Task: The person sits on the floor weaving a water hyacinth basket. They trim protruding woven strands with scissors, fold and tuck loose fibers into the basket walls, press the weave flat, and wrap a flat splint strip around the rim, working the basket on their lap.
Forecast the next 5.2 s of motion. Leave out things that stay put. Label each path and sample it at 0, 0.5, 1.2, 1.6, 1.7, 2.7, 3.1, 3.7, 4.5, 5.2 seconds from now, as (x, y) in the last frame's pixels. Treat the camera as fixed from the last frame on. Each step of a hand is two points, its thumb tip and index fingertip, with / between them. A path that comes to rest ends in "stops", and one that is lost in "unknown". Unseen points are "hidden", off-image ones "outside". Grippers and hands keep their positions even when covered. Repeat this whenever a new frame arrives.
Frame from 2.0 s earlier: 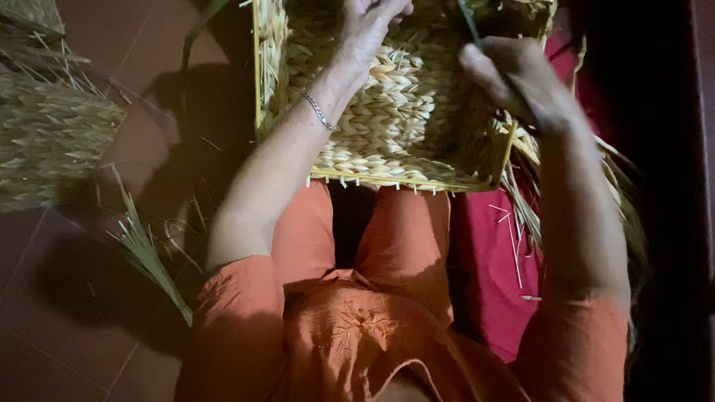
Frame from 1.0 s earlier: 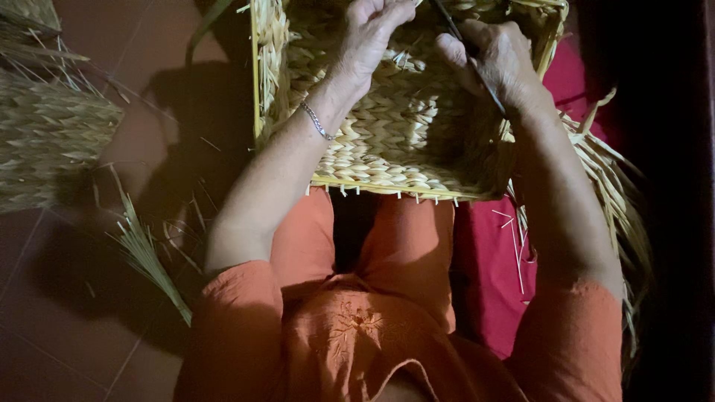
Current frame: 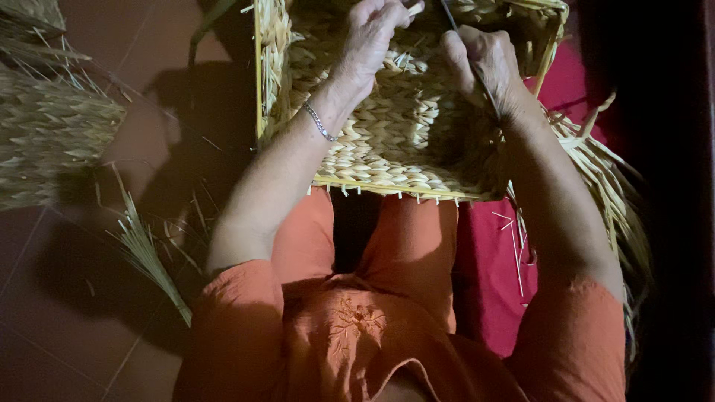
rectangular woven water hyacinth basket: (402, 92) (393, 90) (371, 92) (377, 96) (378, 93) (384, 92) (386, 93) (385, 94) (375, 94) (368, 92)
large black scissors: (466, 49) (421, 52) (572, 46) (541, 96) (522, 90) (490, 20) (486, 21) (469, 27) (644, 97) (501, 147)
left hand: (404, 13)/(406, 21) outside (402, 29)/(407, 32) (441, 5)/(439, 24) (439, 7)/(437, 19) (410, 14)/(415, 26) (409, 2)/(418, 12) (415, 8)/(418, 19) (461, 60)/(464, 62) (504, 48)/(493, 62)
right hand: (447, 36)/(459, 57) (390, 59)/(403, 38) (558, 70)/(553, 39) (515, 111)/(526, 89) (494, 104)/(509, 76) (458, 57)/(466, 36) (452, 51)/(457, 31) (434, 49)/(437, 28) (611, 96)/(598, 102) (554, 112)/(473, 137)

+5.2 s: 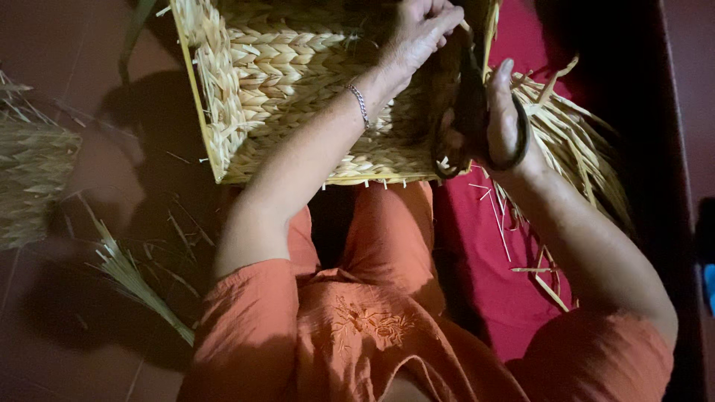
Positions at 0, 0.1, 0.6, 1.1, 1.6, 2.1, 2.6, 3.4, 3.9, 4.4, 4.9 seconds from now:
rectangular woven water hyacinth basket: (341, 73) (341, 73) (344, 70) (351, 73) (348, 83) (348, 83) (348, 83) (337, 90) (332, 88) (325, 83) (352, 68)
large black scissors: (474, 103) (471, 100) (470, 94) (470, 111) (443, 149) (440, 180) (429, 215) (339, 167) (316, 180) (290, 164) (245, 160)
left hand: (464, 7)/(455, 23) (464, 7)/(455, 23) outside/(456, 15) (436, 20)/(426, 27) (422, 294)/(414, 283) (392, 324)/(395, 305) (217, 155)/(213, 148) (258, 162)/(253, 156) (249, 134)/(243, 140) (210, 113)/(216, 108) (267, 102)/(265, 94)
right hand: (517, 60)/(446, 98) (513, 53)/(445, 96) (496, 56)/(444, 84) (497, 83)/(452, 90) (438, 143)/(437, 163) (430, 175)/(431, 193) (402, 234)/(416, 172) (363, 179)/(375, 167) (313, 194)/(324, 173) (264, 186)/(283, 154) (207, 165)/(265, 180)

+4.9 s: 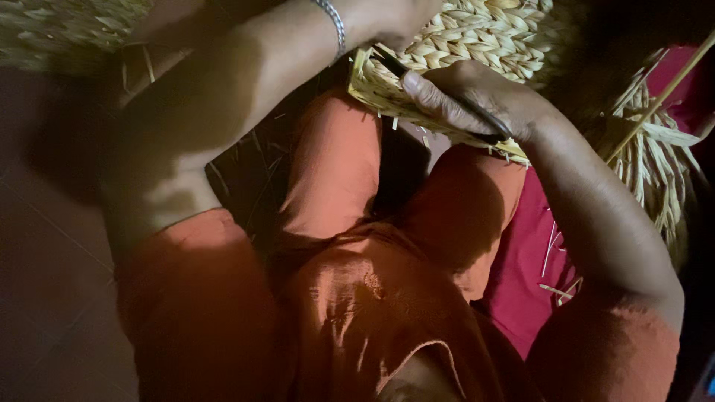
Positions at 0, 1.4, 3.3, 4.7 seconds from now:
large black scissors: (430, 89) (400, 76) (386, 109) (377, 108)
left hand: (417, 34)/(418, 25) (422, 42)/outside unknown
right hand: (408, 80)/(422, 116) (399, 19)/(383, 94) (384, 68)/(372, 116) (371, 80)/(353, 98)

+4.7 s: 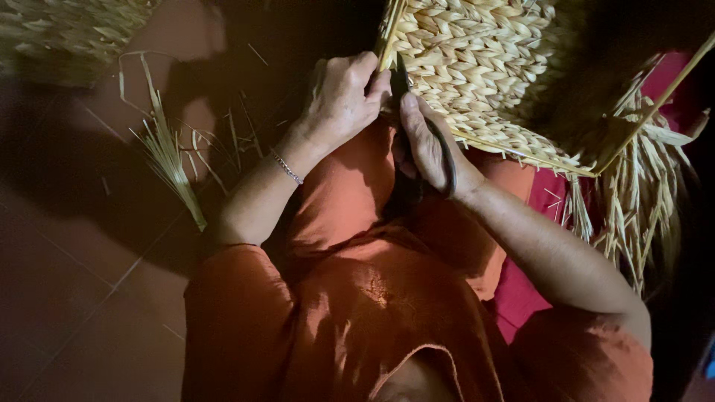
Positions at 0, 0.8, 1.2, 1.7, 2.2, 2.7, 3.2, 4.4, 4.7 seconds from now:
rectangular woven water hyacinth basket: (525, 56) (520, 58) (524, 63) (524, 61) (519, 64) (505, 87) (453, 92) stops
large black scissors: (411, 121) (409, 137) (426, 152) (402, 139) (451, 153) (678, 216) (686, 288) outside outside
left hand: (386, 71)/(371, 75) (383, 69)/(366, 78) (389, 74)/(372, 78) (389, 82)/(373, 73) (379, 72)/(369, 73) (381, 72)/(363, 75) (342, 76)/(333, 78) (545, 137)/(539, 133) (550, 138)/(543, 135)
right hand: (408, 95)/(386, 111) (419, 97)/(398, 134) (423, 102)/(394, 123) (413, 96)/(384, 108) (449, 98)/(416, 86) (713, 208)/(647, 184) (670, 273)/(621, 236) (580, 230)/(615, 192) (587, 185)/(605, 187)

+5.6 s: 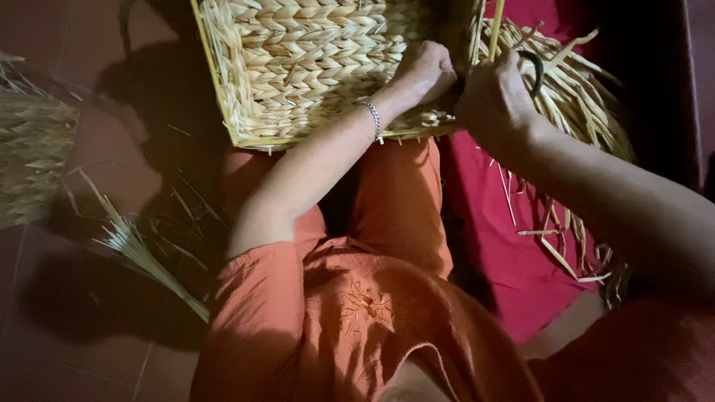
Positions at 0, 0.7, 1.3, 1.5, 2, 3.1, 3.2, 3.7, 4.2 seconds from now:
rectangular woven water hyacinth basket: (346, 54) (347, 65) (327, 82) (322, 75) (318, 81) (341, 106) (346, 108) (347, 125) (341, 112)
large black scissors: (486, 80) (562, 169) (502, 215) (504, 220) (522, 235) (522, 235) (522, 235) (522, 235) hidden
long flat water hyacinth strip: (542, 61) (542, 61) (542, 61) (542, 61) (542, 61) (542, 61) (542, 61) (542, 61) (469, 177)
left hand: (462, 54)/(457, 66) (394, 77)/(389, 68) (453, 164)/(442, 112) (444, 138)/(444, 117) (409, 142)/(411, 128) (280, 206)/(270, 152) (305, 185)/(290, 147) (293, 184)/(285, 168) (321, 149)/(320, 126)
right hand: (472, 100)/(471, 86) (543, 163)/(561, 134) (476, 204)/(491, 191) (477, 208)/(494, 191) (474, 164)/(484, 155) (431, 85)/(449, 50) (431, 96)/(457, 57) (377, 194)/(394, 151) (365, 182)/(357, 156)

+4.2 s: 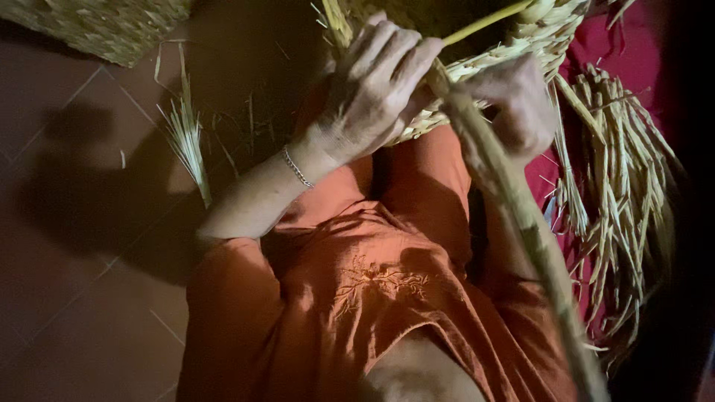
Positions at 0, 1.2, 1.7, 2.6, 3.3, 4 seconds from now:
rectangular woven water hyacinth basket: (452, 39) outside (474, 1) (475, 4) (462, 9) outside
long flat water hyacinth strip: (508, 184) outside outside outside outside outside
left hand: (414, 69)/(434, 36) outside outside (453, 3)/outside outside outside
right hand: (449, 100)/(455, 71) outside/(482, 5) (473, 12)/(485, 18) (486, 10)/outside outside outside/(650, 19)

